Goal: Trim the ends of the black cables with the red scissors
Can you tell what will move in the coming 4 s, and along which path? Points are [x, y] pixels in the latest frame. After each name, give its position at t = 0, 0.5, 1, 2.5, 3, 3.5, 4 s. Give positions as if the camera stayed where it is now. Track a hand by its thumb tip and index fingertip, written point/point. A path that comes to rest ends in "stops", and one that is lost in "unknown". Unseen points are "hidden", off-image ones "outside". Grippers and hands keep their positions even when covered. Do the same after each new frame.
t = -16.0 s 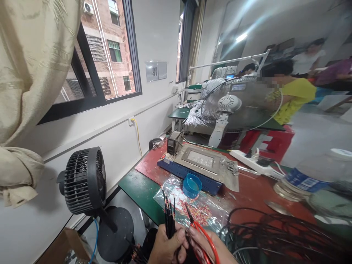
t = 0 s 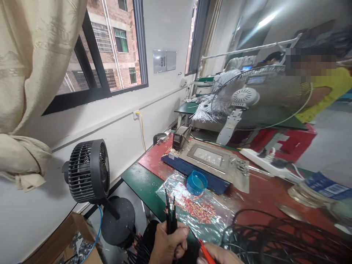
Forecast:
bundle of black cables: [172, 220] [174, 221] [177, 222] [179, 226] [177, 224] stops
red scissors: hidden hidden [214, 232] [205, 238] [204, 236] [202, 235] [205, 235]
left hand: [187, 226]/[186, 230] [192, 226]/[189, 232] [192, 229]/[193, 238] [191, 234]/[192, 253] [189, 231]/[192, 248] [187, 229]/[189, 248] [188, 232]/[191, 244]

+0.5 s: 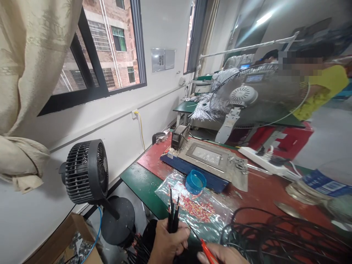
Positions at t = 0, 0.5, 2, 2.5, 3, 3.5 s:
bundle of black cables: [173, 221] [176, 222] [178, 226] [176, 224] stops
red scissors: hidden [213, 231] [204, 237] [203, 236] [201, 235] [204, 234]
left hand: [191, 226]/[188, 232] [191, 229]/[192, 238] [189, 234]/[191, 253] [188, 231]/[190, 248] [186, 229]/[188, 248] [187, 232]/[190, 244]

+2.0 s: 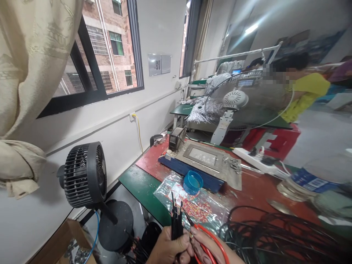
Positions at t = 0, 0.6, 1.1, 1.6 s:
left hand: [188, 233]/[190, 252] [187, 230]/[189, 247] [185, 229]/[187, 247] [186, 231]/[189, 243]
right hand: [191, 224]/[191, 250] [190, 226]/[188, 252] [190, 225]/[185, 250] [194, 225]/[198, 253]

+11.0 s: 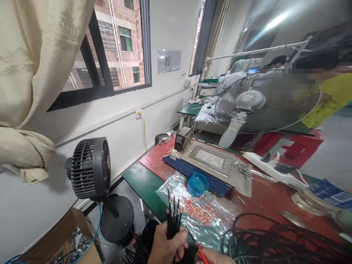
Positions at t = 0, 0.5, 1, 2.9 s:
left hand: [187, 229]/[185, 237] [192, 228]/[187, 232] [190, 233]/[188, 233] [183, 225]/[182, 227]

